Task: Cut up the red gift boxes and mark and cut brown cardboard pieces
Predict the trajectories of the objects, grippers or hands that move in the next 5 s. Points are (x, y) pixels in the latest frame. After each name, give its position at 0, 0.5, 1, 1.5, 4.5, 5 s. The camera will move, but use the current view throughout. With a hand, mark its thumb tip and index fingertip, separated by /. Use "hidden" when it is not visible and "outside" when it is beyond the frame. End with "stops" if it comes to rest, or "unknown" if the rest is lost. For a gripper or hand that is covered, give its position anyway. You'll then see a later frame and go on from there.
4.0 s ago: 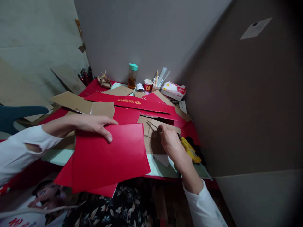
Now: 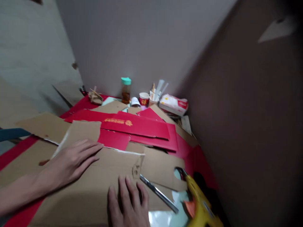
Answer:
slim metal cutting tool: (159, 193) (155, 200) (160, 212) (166, 204) (200, 132) (194, 130)
left hand: (96, 155)/(108, 145) (88, 178)/(109, 168) (93, 178)/(104, 165) (92, 177)/(103, 163) unknown
right hand: (105, 207)/(109, 190) (153, 202)/(150, 185) (171, 206)/(160, 203) (180, 215)/(165, 200) (200, 141)/(194, 138) (187, 136)/(191, 132)

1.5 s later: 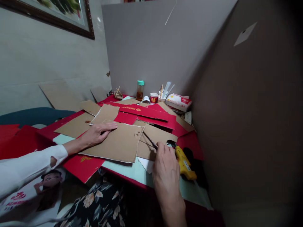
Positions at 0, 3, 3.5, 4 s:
slim metal cutting tool: (151, 141) (191, 114) (191, 118) hidden
right hand: (162, 159)/(153, 150) (190, 120)/(186, 120) (184, 121)/(188, 120) (165, 121)/(162, 121)

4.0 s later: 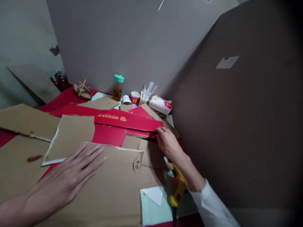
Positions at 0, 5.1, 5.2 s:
cardboard sheet, red on one side and brown on the other: (102, 188) (189, 151) (189, 148)
right hand: (159, 135)/(154, 133) (223, 144)/(221, 143) (224, 142)/(222, 141)

